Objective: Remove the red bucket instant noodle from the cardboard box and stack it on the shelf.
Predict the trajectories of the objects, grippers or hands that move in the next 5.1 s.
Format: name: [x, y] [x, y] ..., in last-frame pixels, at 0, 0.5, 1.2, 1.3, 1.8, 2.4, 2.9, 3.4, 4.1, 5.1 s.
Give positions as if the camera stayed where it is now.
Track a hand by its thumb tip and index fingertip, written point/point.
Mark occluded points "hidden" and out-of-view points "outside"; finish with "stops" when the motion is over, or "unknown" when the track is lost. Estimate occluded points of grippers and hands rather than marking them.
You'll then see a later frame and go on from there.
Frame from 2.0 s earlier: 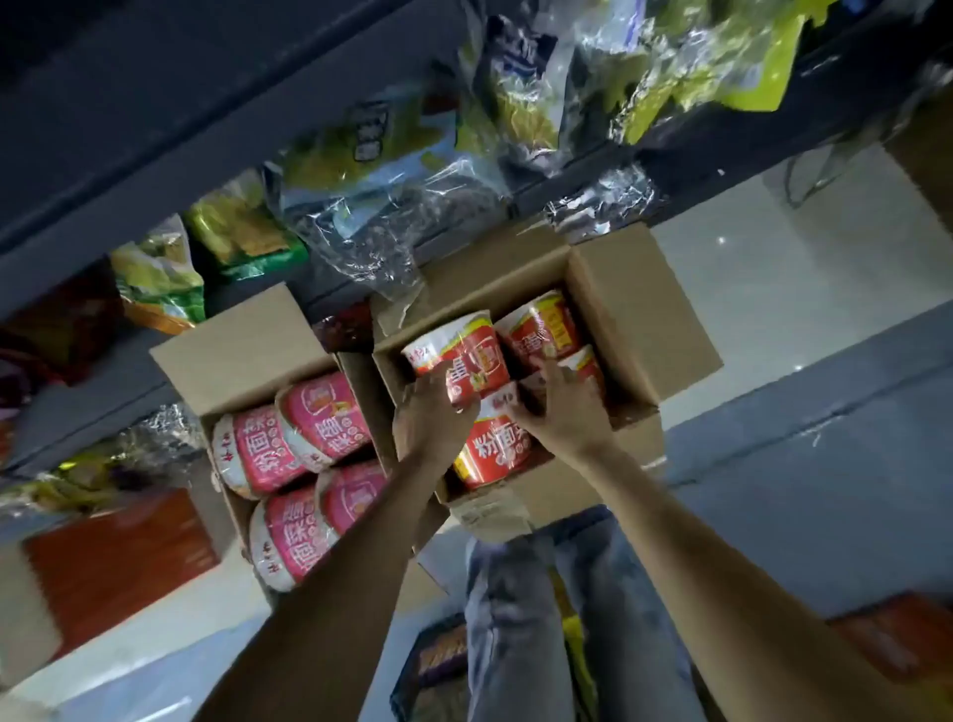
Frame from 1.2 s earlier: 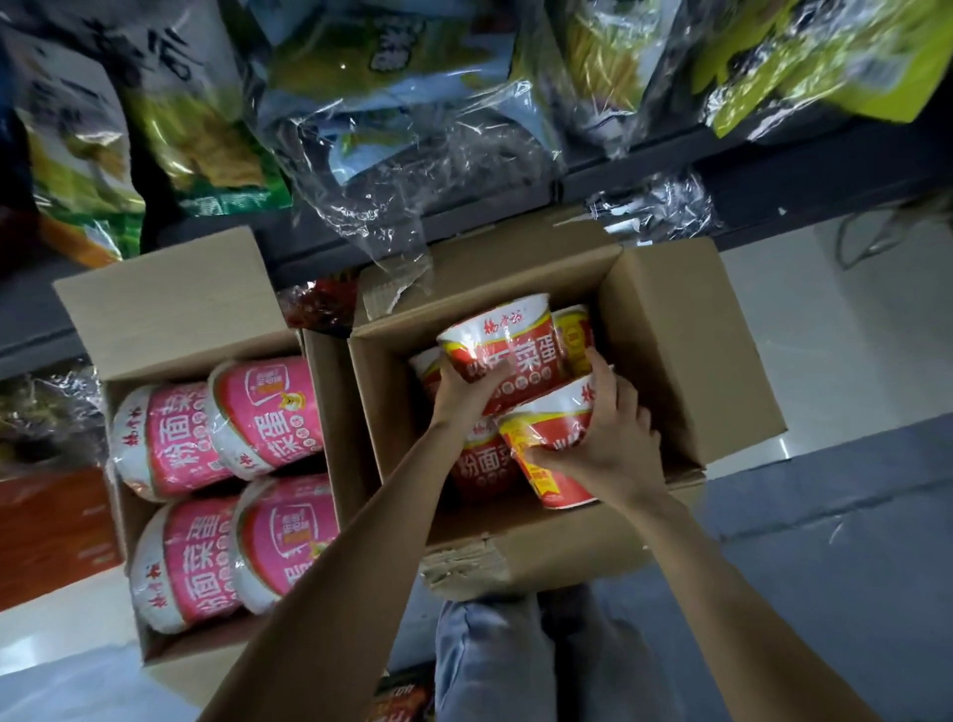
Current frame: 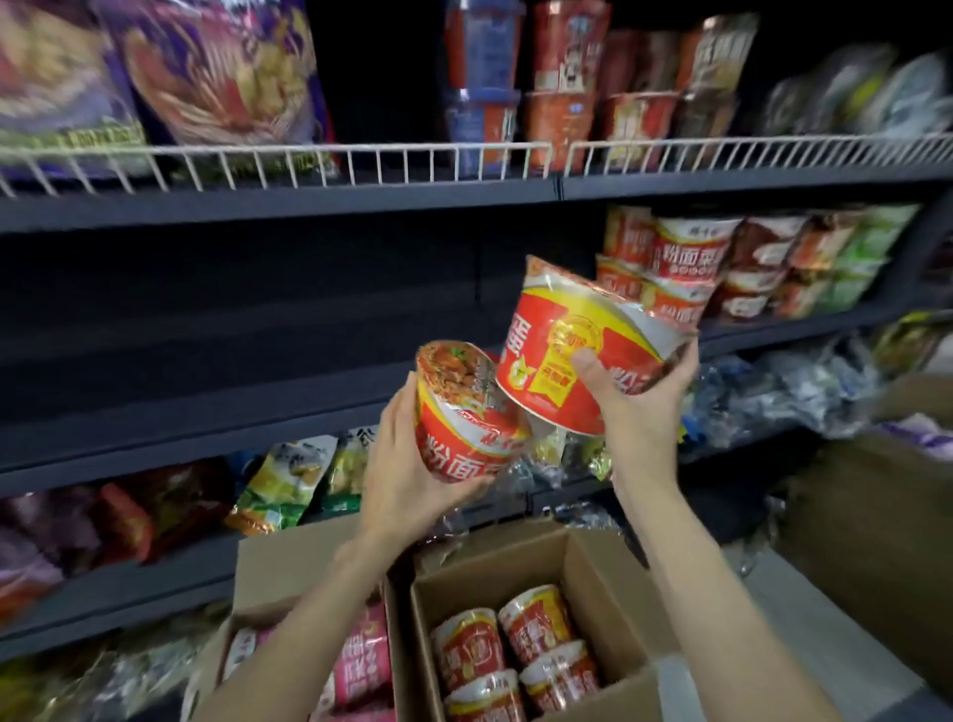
red instant noodle bucket: [465, 414] [516, 327] [517, 299] [522, 301] [531, 292] stops
red instant noodle bucket: [584, 351] [544, 267] [526, 250] [528, 246] stops
red instant noodle bucket: [468, 648] [468, 648] [468, 648] [468, 648] [468, 648] [468, 648] [464, 641] [482, 600] [445, 569] [545, 314]
left hand: [500, 471]/[416, 369] [539, 355]/[464, 305] [518, 302]/[481, 283] [523, 303]/[488, 282] [522, 326]/[511, 305] [444, 604]/[424, 578] [430, 638]/[413, 591] [454, 615]/[416, 584] [460, 577]/[393, 541] [548, 307]/[498, 278]
right hand: [568, 356]/[683, 317] [521, 269]/[600, 233] [519, 296]/[526, 258] [522, 298]/[534, 261] [540, 314]/[542, 290] [537, 607]/[540, 590] [458, 652]/[494, 601] [472, 611]/[511, 557] [459, 598]/[484, 528] [531, 324]/[587, 283]

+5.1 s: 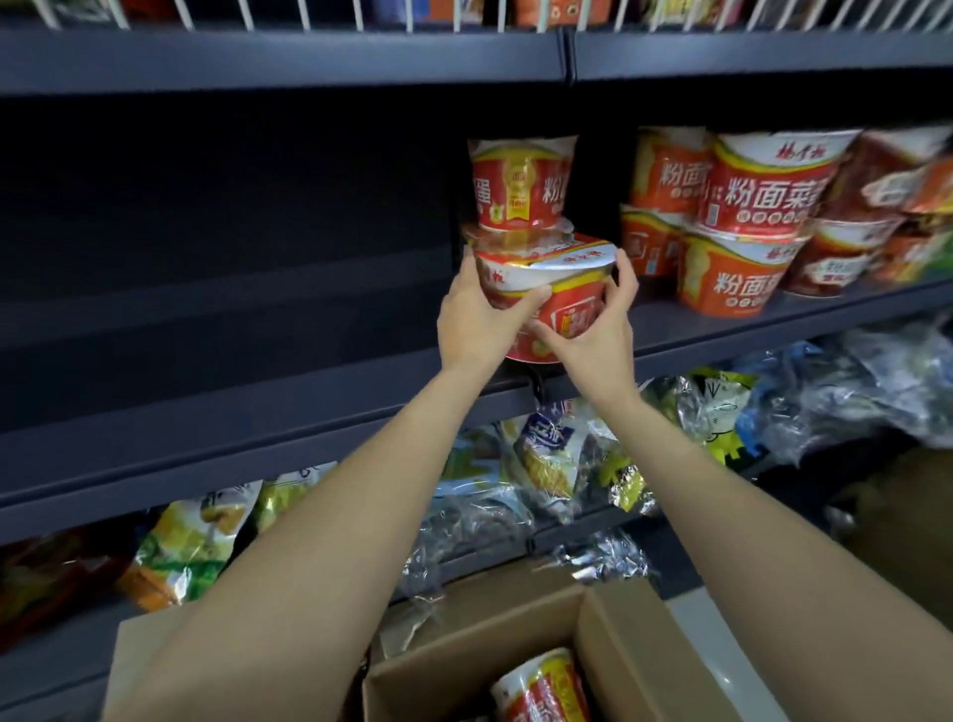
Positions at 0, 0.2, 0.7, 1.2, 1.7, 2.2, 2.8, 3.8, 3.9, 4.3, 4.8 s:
red instant noodle bucket: [545, 298] [501, 307] [555, 311] stops
red instant noodle bucket: outside outside outside outside outside [480, 706] [570, 227] hidden hidden hidden hidden
left hand: [550, 286]/[471, 241] [507, 299]/[427, 260] [529, 344]/[492, 291] outside/[360, 673] outside/[362, 681] outside/[439, 625] [600, 285]/[463, 165] [407, 692]/[399, 660] [411, 704]/[400, 653] [408, 712]/[404, 650] [446, 698]/[421, 650]
right hand: [523, 314]/[614, 244] [487, 330]/[570, 257] [550, 361]/[616, 310] outside/[532, 678] outside [510, 667]/[496, 624] [629, 235]/[656, 194] [527, 676]/[542, 634] [522, 695]/[542, 644] outside/[547, 646] outside/[553, 622]

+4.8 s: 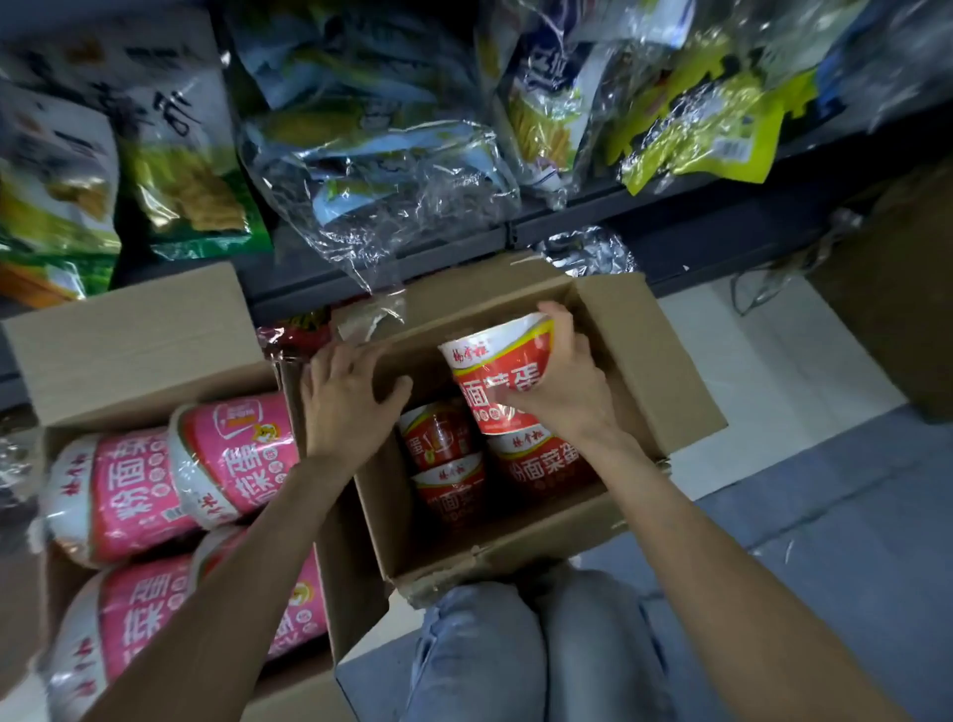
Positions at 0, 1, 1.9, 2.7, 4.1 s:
red instant noodle bucket: [503, 374] outside hidden hidden outside
red instant noodle bucket: [539, 456] [539, 456] [539, 456] [503, 411] hidden
left hand: [414, 379]/[383, 340] outside [366, 359]/[350, 321] [391, 387]/[347, 330] unknown
right hand: [487, 397]/[534, 308] outside [523, 343]/[526, 318] [490, 394]/[503, 362] unknown

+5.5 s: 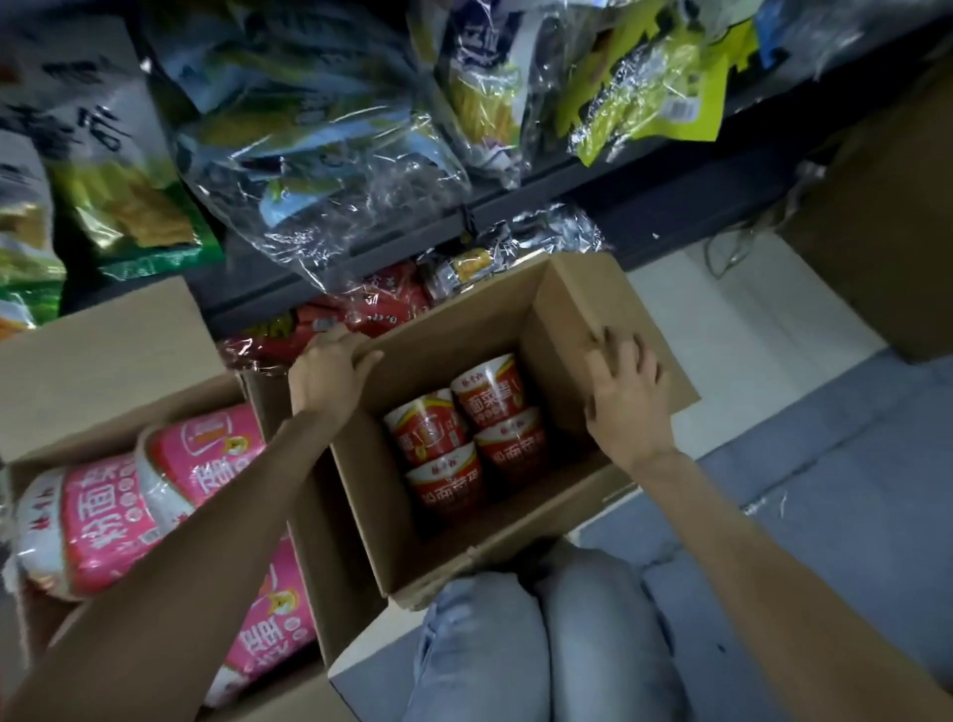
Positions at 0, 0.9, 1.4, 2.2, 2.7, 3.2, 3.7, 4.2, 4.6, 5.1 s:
red instant noodle bucket: [426, 427] [524, 372] [531, 363] [580, 343] outside outside outside stops
red instant noodle bucket: [490, 392] [490, 392] [490, 392] [490, 392] [490, 392] [490, 392] [490, 392] [566, 351] [563, 349] [587, 320]
open brown cardboard box: [484, 424] [643, 414] [641, 385] [602, 376] [577, 366] [577, 366] [577, 366] [617, 362] [606, 354] [593, 346]
left hand: [379, 352]/[366, 345] [567, 315]/[559, 302] [570, 288]/[567, 276] [495, 284]/[489, 263] unknown
right hand: [602, 408]/[596, 358] [521, 384]/[549, 367] [508, 370]/[567, 339] [566, 357]/[647, 271] unknown

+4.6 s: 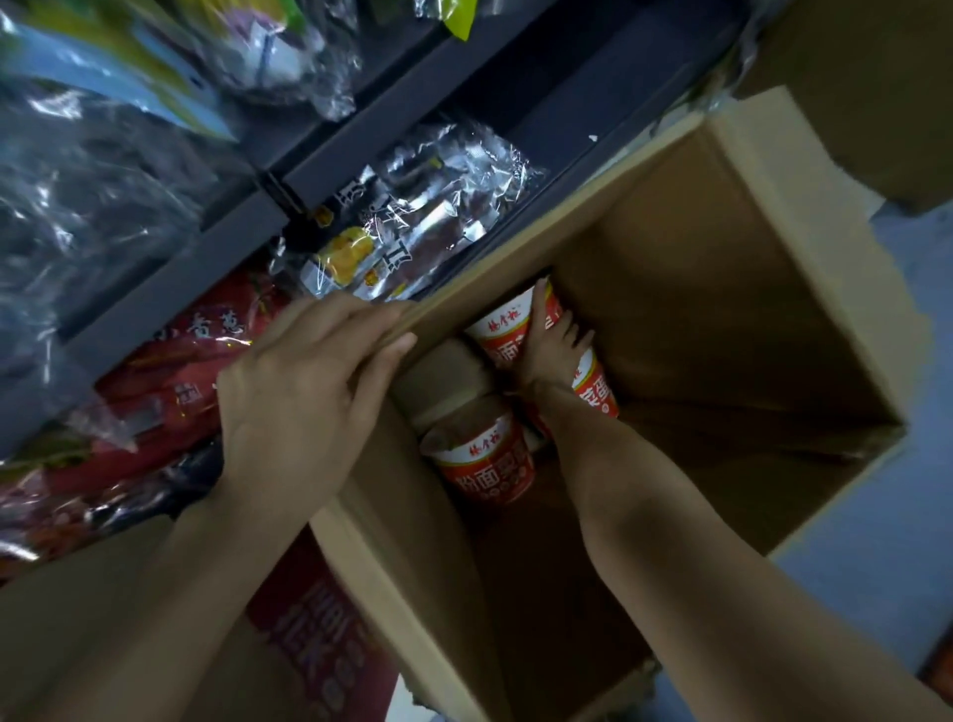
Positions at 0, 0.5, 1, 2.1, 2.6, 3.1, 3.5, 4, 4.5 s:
red instant noodle bucket: [514, 327] [538, 313] hidden hidden hidden hidden hidden hidden hidden
red instant noodle bucket: [587, 393] [587, 393] [587, 393] [587, 393] [587, 393] [594, 390] [580, 374] [642, 433] hidden
open brown cardboard box: [596, 409] [561, 370] [561, 464] [561, 464] [602, 396] [659, 427] [662, 413] [619, 362] [616, 371]
left hand: [399, 327]/[395, 307] [361, 291]/[344, 238] unknown
right hand: [493, 360]/[549, 285] [514, 347]/[614, 214] unknown

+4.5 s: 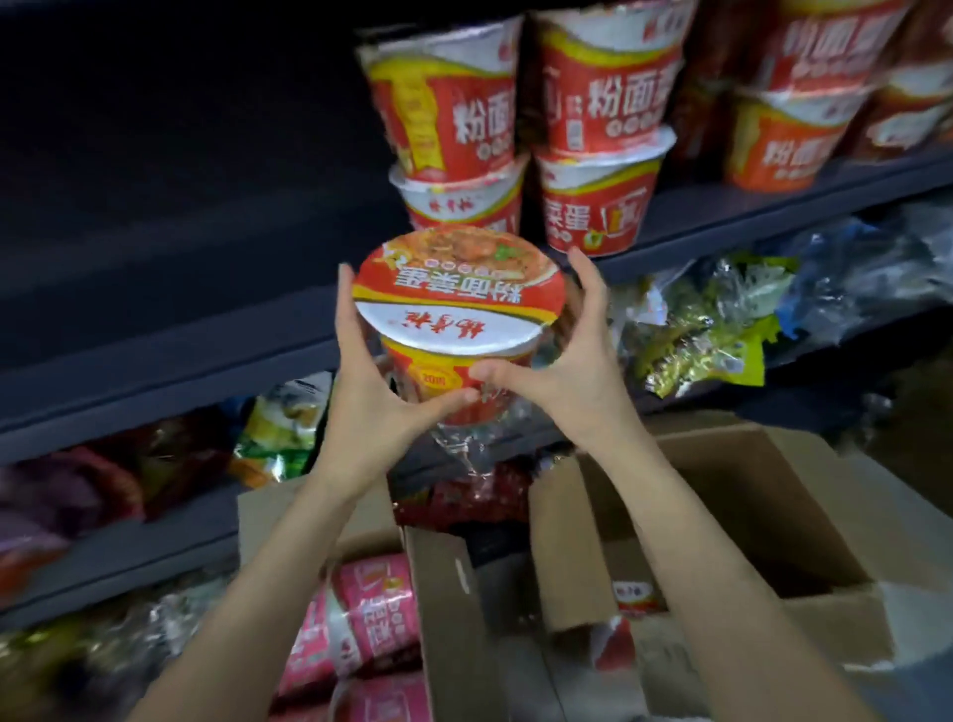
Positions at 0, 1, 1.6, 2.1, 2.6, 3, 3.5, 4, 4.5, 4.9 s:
red instant noodle bucket: [459, 320] [307, 207] stops
red instant noodle bucket: [633, 597] [633, 597] [633, 597] [633, 597] [633, 599] [680, 543] [605, 502] [109, 357] [178, 128] [268, 102]
open brown cardboard box: [715, 551] [715, 551] [701, 537] [742, 570] [741, 577] [724, 554] [707, 542] stops
left hand: [481, 391]/[353, 271] [324, 256]/[341, 248] [598, 464]/[588, 432] [646, 489]/[641, 481] [655, 493]/[648, 489] [626, 467]/[622, 454] [613, 590]/[530, 440] [248, 427]/[104, 320] [269, 161]/[177, 157] [278, 186]/[273, 159]
right hand: [473, 365]/[560, 254] [388, 300]/[379, 284] [664, 505]/[659, 487] [639, 579]/[659, 540] [615, 585]/[632, 583] [658, 561]/[677, 527] [592, 522]/[652, 424] [201, 434]/[320, 285] [283, 188]/[268, 130] [321, 205]/[310, 146]

